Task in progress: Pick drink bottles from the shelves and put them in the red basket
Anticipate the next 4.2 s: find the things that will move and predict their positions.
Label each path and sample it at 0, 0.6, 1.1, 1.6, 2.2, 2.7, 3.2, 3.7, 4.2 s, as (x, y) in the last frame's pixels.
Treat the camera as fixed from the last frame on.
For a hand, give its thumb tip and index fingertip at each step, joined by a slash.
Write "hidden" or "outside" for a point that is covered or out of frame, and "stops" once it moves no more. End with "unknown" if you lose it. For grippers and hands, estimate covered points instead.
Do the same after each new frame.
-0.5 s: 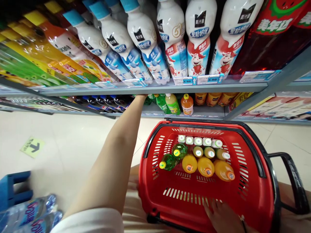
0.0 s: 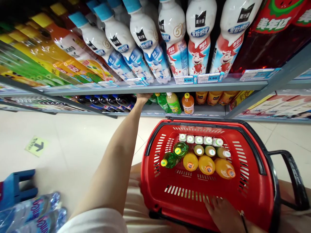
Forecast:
large green Sprite bottle: hidden (143, 105) (126, 111) (128, 125) (119, 140) (122, 137) (123, 137) (124, 137) (126, 136)
small green soda bottle with yellow cap: (180, 150) (180, 150) (180, 150) (180, 150) (180, 150) (180, 150) (178, 150) (176, 150) (170, 150)
orange juice bottle: (190, 162) (190, 162) (190, 162) (190, 162) (187, 167) (183, 173) (176, 178) stops
right hand: (217, 210)/(203, 202) (215, 219)/(205, 200) outside/(209, 202) (205, 185)/(205, 180) (190, 168)/(192, 157) (185, 166)/(190, 160) unknown

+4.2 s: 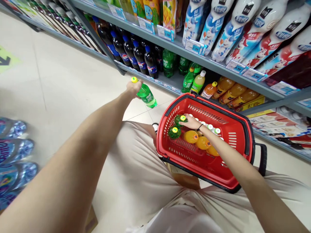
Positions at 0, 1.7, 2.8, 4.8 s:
large green Sprite bottle: (145, 93) (191, 61) (222, 145) (215, 143)
small green soda bottle with yellow cap: (180, 121) (187, 122) stops
left hand: (143, 82)/(140, 84) (212, 36)/(197, 42) (242, 97)/(243, 119) (249, 112)/(233, 118)
right hand: (179, 124)/(182, 117) (229, 128)/(219, 128) (211, 154)/(201, 167) (213, 147)/(203, 161)

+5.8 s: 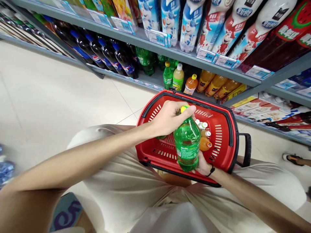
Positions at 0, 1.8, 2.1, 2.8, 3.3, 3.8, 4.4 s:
large green Sprite bottle: (187, 140) (185, 138) (185, 135) (190, 141) (182, 134) (181, 133) (180, 129)
left hand: (201, 108)/(192, 121) (195, 97)/(190, 113) (189, 84)/(186, 104) (193, 91)/(173, 107) (185, 78)/(185, 98) (184, 94)/(165, 110) (146, 59)/(142, 89)

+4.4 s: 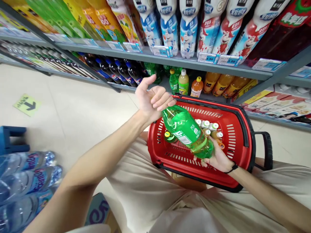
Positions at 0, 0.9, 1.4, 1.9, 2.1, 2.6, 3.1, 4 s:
large green Sprite bottle: (187, 131) (188, 127) (192, 140) (190, 143) (191, 145) (188, 142) (190, 141) (183, 142)
orange juice bottle: hidden hidden (203, 142) (205, 142) (205, 142) (202, 141) (202, 141) (197, 143)
orange juice bottle: hidden hidden hidden (230, 143) (231, 143) (230, 144) (229, 145) (223, 150)
left hand: (150, 71)/(149, 98) (162, 72)/(157, 99) (200, 128)/(186, 138) (193, 141)/(186, 143) (191, 149)/(190, 149) (188, 147)/(183, 144) (192, 145)/(186, 143) (166, 104)/(159, 106)
right hand: (206, 136)/(194, 144) (198, 147)/(198, 129) (206, 147)/(205, 145) (208, 151)/(209, 151) (208, 151)/(209, 150) (203, 149)/(205, 141) (204, 144)/(205, 142) (210, 151)/(211, 147)

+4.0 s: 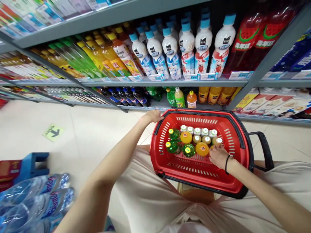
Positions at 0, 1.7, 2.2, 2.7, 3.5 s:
red shopping basket: (200, 151) (201, 151) (197, 152) (194, 150) (187, 144)
orange juice bottle: (214, 151) (198, 173) stops
right hand: (210, 156)/(211, 153) (198, 177)/(187, 168) unknown

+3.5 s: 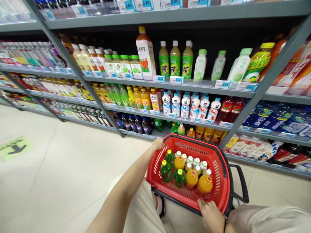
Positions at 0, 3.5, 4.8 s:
red shopping basket: (189, 175) (197, 172) (197, 172)
small green soda bottle with yellow cap: (166, 170) (172, 170) (174, 168)
orange juice bottle: (192, 178) (193, 170) (203, 173)
orange juice bottle: (205, 184) hidden (219, 172)
left hand: (166, 144)/(164, 141) (173, 170)/(176, 166) (188, 57)/(189, 41)
right hand: (207, 214)/(197, 202) (189, 176)/(192, 170) (209, 183)/(204, 185)

